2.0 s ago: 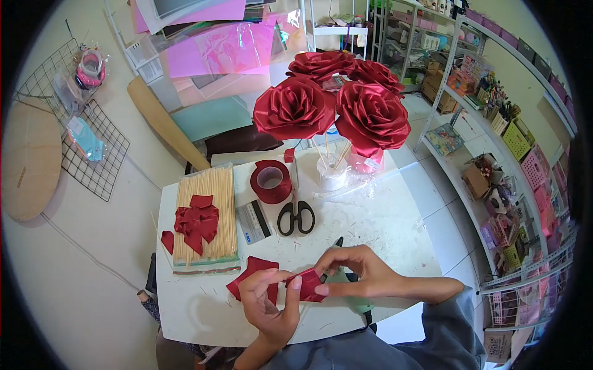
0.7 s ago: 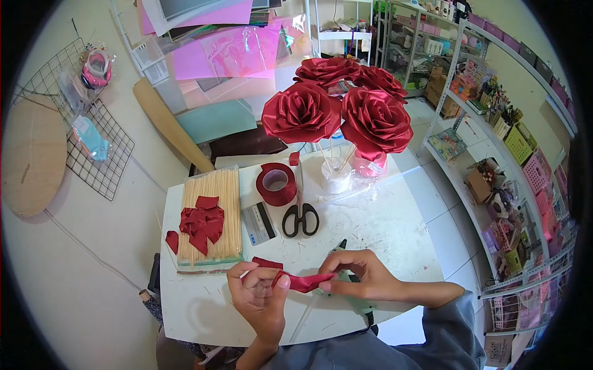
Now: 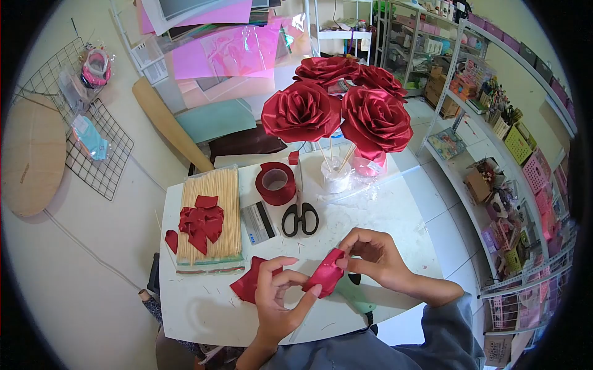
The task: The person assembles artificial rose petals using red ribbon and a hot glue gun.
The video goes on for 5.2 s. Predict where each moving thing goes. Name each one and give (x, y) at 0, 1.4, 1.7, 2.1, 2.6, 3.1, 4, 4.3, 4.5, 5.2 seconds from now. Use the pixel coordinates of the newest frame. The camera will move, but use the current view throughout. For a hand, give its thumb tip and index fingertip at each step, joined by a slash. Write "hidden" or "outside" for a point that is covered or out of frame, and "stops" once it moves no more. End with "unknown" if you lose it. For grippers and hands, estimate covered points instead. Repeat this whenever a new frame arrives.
red satin ribbon petal: (325, 273) (330, 285) (329, 291) (327, 291) (324, 296) (323, 298) (322, 290) (327, 292) (325, 292) (229, 238)
mint green hot glue gun: (349, 287) (349, 287) (349, 287) (349, 287) (349, 287) (349, 287) (349, 287) (349, 287) (349, 287) (333, 280)
left hand: (316, 287)/(289, 259) (323, 293)/(306, 258) (322, 293)/(303, 256) (321, 294)/(296, 253) (314, 301)/(272, 253) (313, 305)/(273, 254) (310, 287)/(279, 257) (318, 290)/(289, 255) (317, 291)/(288, 257) (213, 227)/(209, 222)
right hand: (341, 265)/(340, 257) (338, 272)/(326, 265) (342, 282)/(327, 278) (342, 283)/(322, 278) (333, 299)/(323, 282) (330, 301)/(324, 284) (336, 291)/(332, 263) (342, 296)/(343, 257) (342, 297)/(344, 258) (341, 303)/(355, 272)

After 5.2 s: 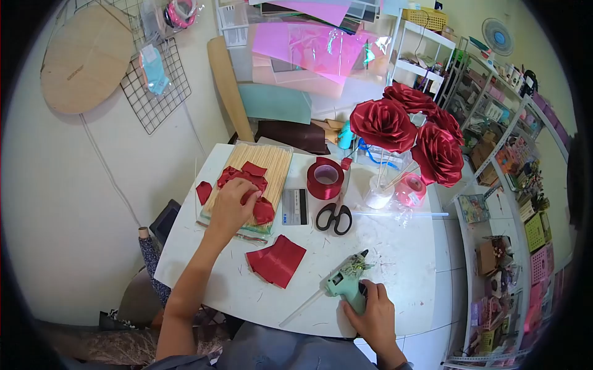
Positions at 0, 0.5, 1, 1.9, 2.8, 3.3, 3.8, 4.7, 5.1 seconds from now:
red satin ribbon petal: (263, 211) (277, 221) stops
red satin ribbon petal: (279, 261) (286, 260) (284, 258) (344, 263) (337, 259) (327, 238) (325, 236) (372, 269) (372, 275)
mint green hot glue gun: (347, 281) (393, 282) (395, 279) (379, 289) (385, 288) (360, 299) (358, 296) (374, 253) (374, 253)
left hand: (255, 194)/(254, 188) (292, 259)/(282, 235) (276, 247)/(282, 238) (335, 269)/(343, 250) (331, 268)/(338, 249) (315, 258)/(315, 232) (314, 258)/(311, 231) (359, 288)/(361, 248) (361, 292)/(367, 256)
right hand: (342, 306)/(366, 283) (374, 306)/(385, 284) (381, 303)/(380, 283) (355, 304)/(358, 294) (361, 303)/(361, 293) (340, 315)/(344, 302) (338, 311)/(347, 304) (385, 276)/(392, 252) (388, 277)/(389, 264)

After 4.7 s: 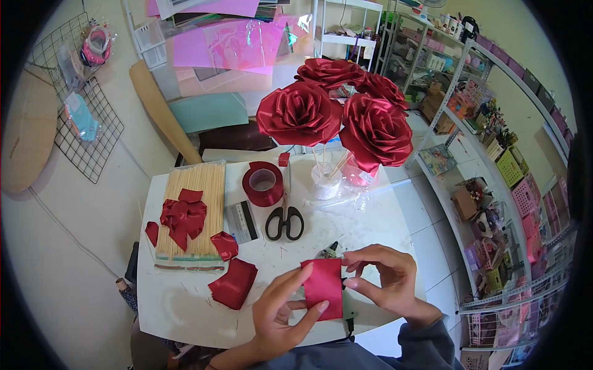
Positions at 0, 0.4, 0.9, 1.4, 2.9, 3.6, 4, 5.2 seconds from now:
red satin ribbon petal: (323, 289) (327, 293) (325, 297) (326, 300) (325, 296) (328, 299) (301, 287) (303, 279)
left hand: (322, 302)/(308, 263) (327, 305)/(318, 270) (326, 311)/(319, 277) (327, 313)/(320, 279) (323, 309)/(317, 271) (326, 313)/(321, 275) (301, 300)/(276, 250) (306, 299)/(284, 259)
right hand: (348, 282)/(347, 256) (351, 283)/(345, 274) (346, 299)/(341, 283) (345, 302)/(342, 288) (336, 285)/(337, 246) (337, 289)/(334, 250) (335, 312)/(327, 303) (323, 295)/(325, 280)

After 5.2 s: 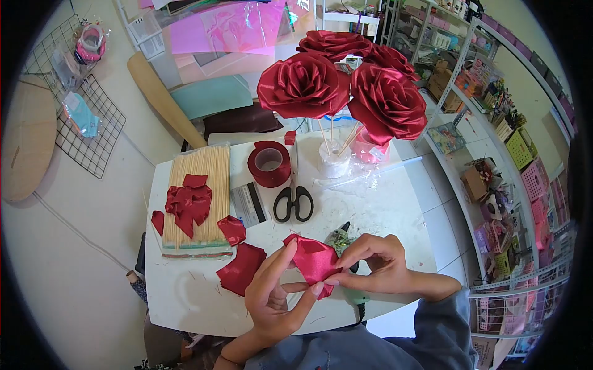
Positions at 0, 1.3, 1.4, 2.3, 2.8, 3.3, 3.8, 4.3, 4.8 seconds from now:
red satin ribbon petal: (314, 264) (306, 264) (300, 262) (326, 270) (331, 277) (323, 271) (307, 279) (274, 261) (278, 261)
mint green hot glue gun: (346, 263) (346, 263) (346, 263) (346, 263) (346, 263) (346, 263) (346, 263) (363, 259) (348, 282)
left hand: (318, 285)/(293, 242) (307, 284)/(276, 249) (303, 282)/(271, 249) (307, 279)/(277, 234) (320, 289)/(299, 240) (320, 293)/(296, 248) (301, 285)/(304, 262) (260, 264)/(260, 241) (277, 263)/(274, 244)
right hand: (335, 280)/(337, 265) (336, 282)/(331, 234) (335, 276)/(329, 240) (344, 268)/(346, 262) (339, 266)/(342, 262) (336, 285)/(336, 242) (345, 287)/(366, 249) (360, 283)/(365, 264) (331, 307)/(330, 286)

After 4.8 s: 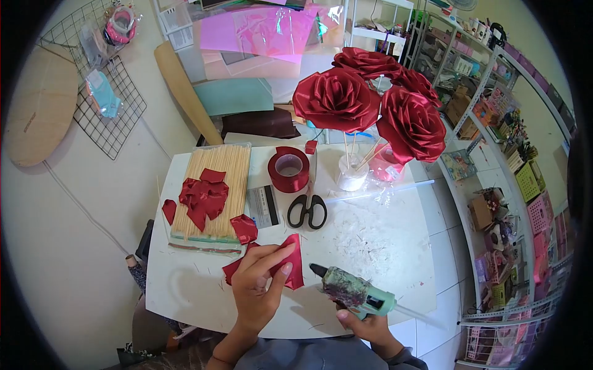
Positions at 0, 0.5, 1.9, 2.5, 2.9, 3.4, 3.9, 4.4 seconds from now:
red satin ribbon petal: (290, 263) (293, 265) (282, 260) (289, 269) (325, 291) (326, 300) (325, 303) (323, 305)
mint green hot glue gun: (355, 290) (340, 288) (336, 300) (346, 270) (362, 280) stops
left hand: (289, 265)/(289, 246) (293, 270)/(295, 247) (284, 267)/(276, 242) (290, 273)/(269, 233) (325, 297)/(325, 261) (321, 284)/(326, 270) (317, 285)/(326, 275) (320, 291)/(316, 269)
right hand: (333, 314)/(335, 294) (320, 307)/(330, 291) (320, 318)/(330, 306) (350, 290)/(366, 267) (348, 278)/(341, 256) (348, 282)/(341, 275) (334, 288)/(337, 276) (332, 291)/(338, 276)

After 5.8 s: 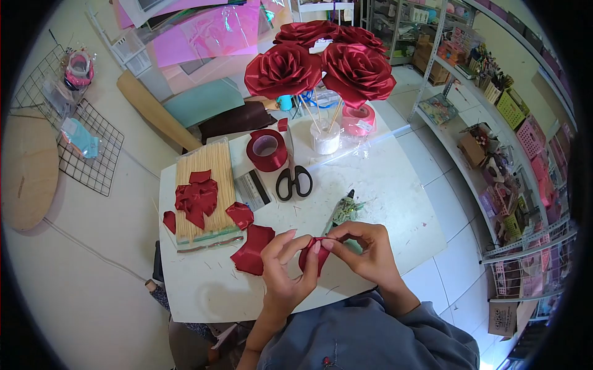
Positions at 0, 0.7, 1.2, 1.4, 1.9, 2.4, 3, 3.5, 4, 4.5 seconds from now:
red satin ribbon petal: (313, 256) (313, 257) (330, 245) (334, 241) (330, 257) (327, 261) (321, 271) (313, 276) (308, 270) (302, 275)
left hand: (314, 247)/(288, 231) (309, 246)/(276, 231) (314, 252)/(280, 223) (320, 254)/(300, 225) (322, 257)/(305, 225) (319, 258)/(304, 224) (317, 259)/(295, 221) (308, 253)/(285, 227) (295, 256)/(257, 255) (296, 262)/(253, 242)
right hand: (327, 247)/(327, 243) (327, 256)/(328, 226) (331, 243)/(347, 200) (333, 243)/(347, 197) (340, 245)/(338, 234) (337, 247)/(328, 238) (341, 261)/(326, 253) (338, 268)/(319, 259) (311, 280)/(323, 234) (307, 279)/(316, 235)

